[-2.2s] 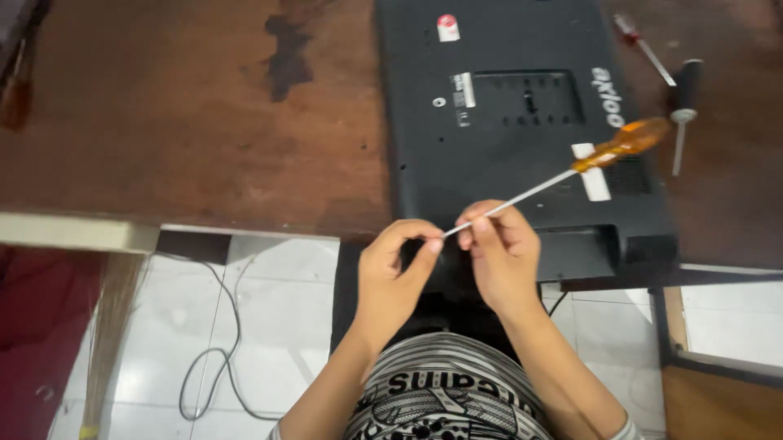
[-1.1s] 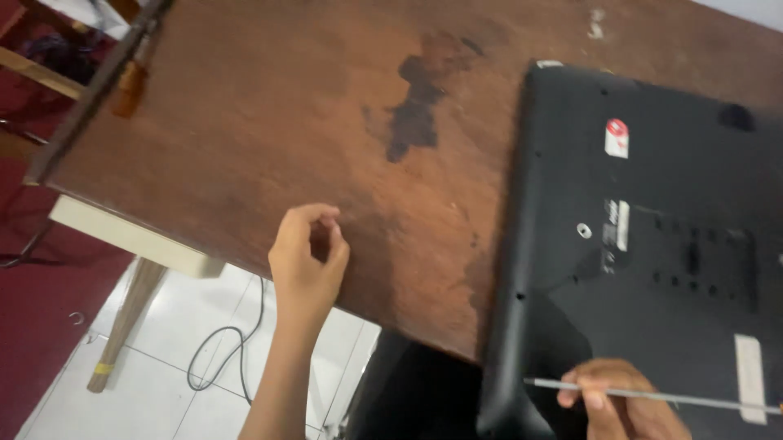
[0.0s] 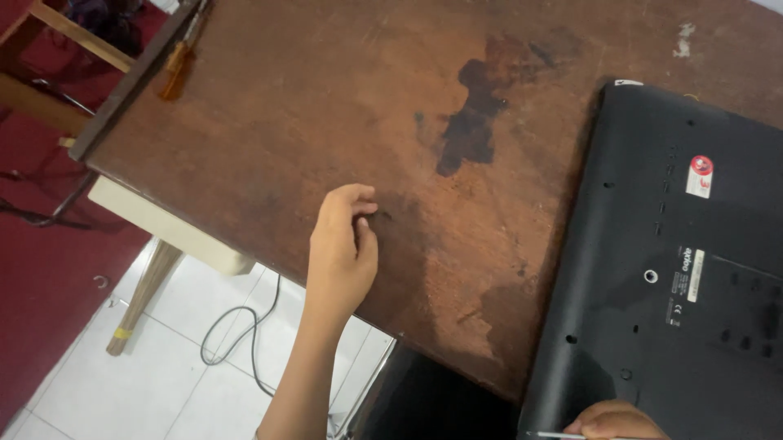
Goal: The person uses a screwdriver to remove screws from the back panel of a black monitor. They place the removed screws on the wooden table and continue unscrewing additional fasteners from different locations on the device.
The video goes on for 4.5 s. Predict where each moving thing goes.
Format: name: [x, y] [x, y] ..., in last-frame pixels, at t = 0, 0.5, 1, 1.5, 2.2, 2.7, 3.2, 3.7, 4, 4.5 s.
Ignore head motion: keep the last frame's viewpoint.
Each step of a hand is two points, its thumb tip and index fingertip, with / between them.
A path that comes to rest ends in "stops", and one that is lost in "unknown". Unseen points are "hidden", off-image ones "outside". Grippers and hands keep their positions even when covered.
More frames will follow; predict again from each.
long screwdriver with amber handle: [563, 435] outside outside outside outside outside outside outside outside outside
black Axioo monitor: [728, 312] [728, 312] [749, 360] [728, 405] [740, 406] [740, 412] stops
left hand: [355, 227]/[369, 198] [480, 311]/[500, 299] outside/[633, 381] outside outside outside outside outside outside outside
right hand: outside/[585, 424] outside outside outside outside outside outside outside outside outside

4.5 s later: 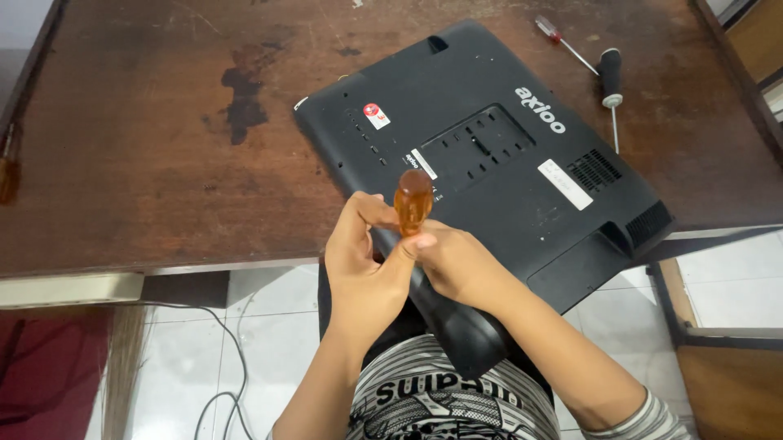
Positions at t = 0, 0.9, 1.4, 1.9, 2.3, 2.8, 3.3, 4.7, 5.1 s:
left hand: [432, 237]/[401, 228] [424, 243]/[408, 247] [426, 249]/[412, 249] [420, 246]/[409, 248] [421, 246]/[410, 248] [419, 246]/[406, 251] [422, 248]/[408, 250] [416, 246]/[412, 243] [421, 251]/[410, 244]

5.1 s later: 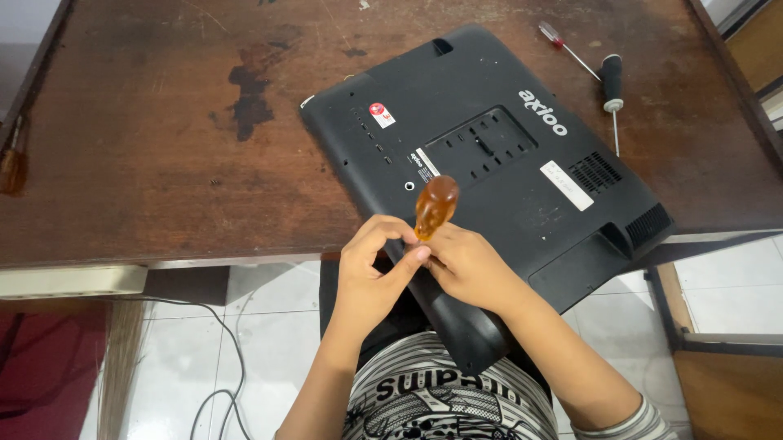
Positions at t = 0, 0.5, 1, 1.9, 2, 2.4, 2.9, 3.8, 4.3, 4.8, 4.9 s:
long screwdriver with amber handle: [427, 226] [425, 226] [411, 227] [422, 233] [425, 235] [423, 235] [423, 235] [429, 230] [419, 247] [431, 228] [428, 228]
right hand: [419, 256]/[414, 256] [426, 255]/[422, 264] [413, 258]/[416, 255] [418, 258]/[421, 265] [423, 259]/[423, 267] [425, 257]/[428, 270] [416, 266]/[403, 251] [414, 261]/[414, 266] [417, 263]/[413, 262] [419, 261]/[426, 266] [414, 263]/[422, 264]

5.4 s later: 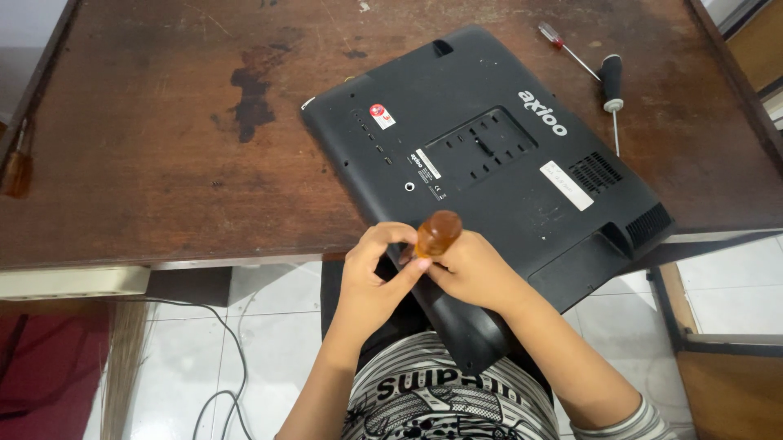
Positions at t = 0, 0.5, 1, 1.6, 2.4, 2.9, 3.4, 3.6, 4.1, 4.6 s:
long screwdriver with amber handle: [429, 244] [432, 235] [426, 234] [420, 245] [421, 235] [428, 243] [430, 240] [431, 240] [434, 228] [403, 241]

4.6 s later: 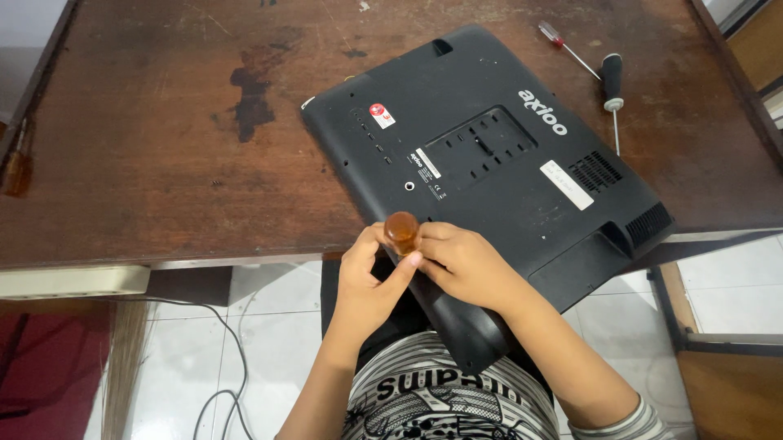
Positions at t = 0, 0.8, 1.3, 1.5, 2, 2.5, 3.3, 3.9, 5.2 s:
long screwdriver with amber handle: [403, 241] [423, 241] [431, 239] [434, 241] [432, 231] [412, 238] [417, 226] [413, 229] [416, 233]

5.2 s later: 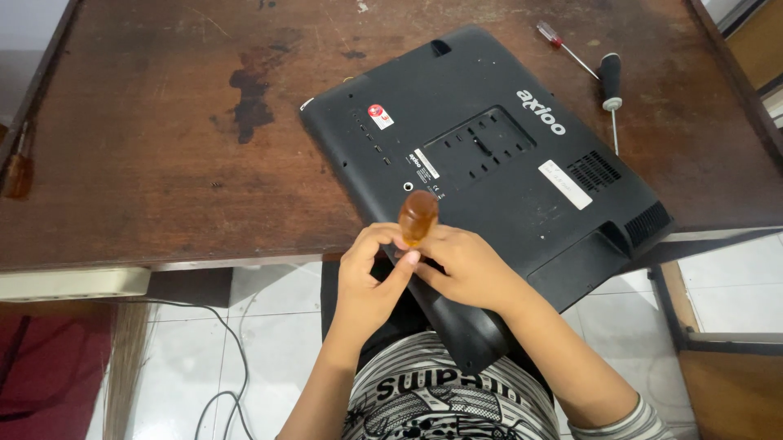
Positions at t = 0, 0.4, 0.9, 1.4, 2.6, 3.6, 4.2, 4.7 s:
long screwdriver with amber handle: [415, 232] [431, 230] [415, 235] [432, 233] [509, 152] [506, 155] [512, 175] hidden
small dark screw: hidden hidden hidden hidden [420, 253] hidden [191, 194] [202, 191]
left hand: [416, 251]/[407, 249] [416, 251]/[418, 245] [417, 251]/[409, 250] [419, 252]/[420, 247] [418, 261]/[414, 240] [296, 211]/[295, 206] [184, 194]/[188, 194] [201, 198]/[199, 193]
right hand: [408, 261]/[416, 265] [425, 260]/[427, 269] [412, 263]/[408, 256] [421, 261]/[421, 267] [448, 213]/[442, 216] [463, 210]/[457, 211] [486, 215]/[482, 218] unknown

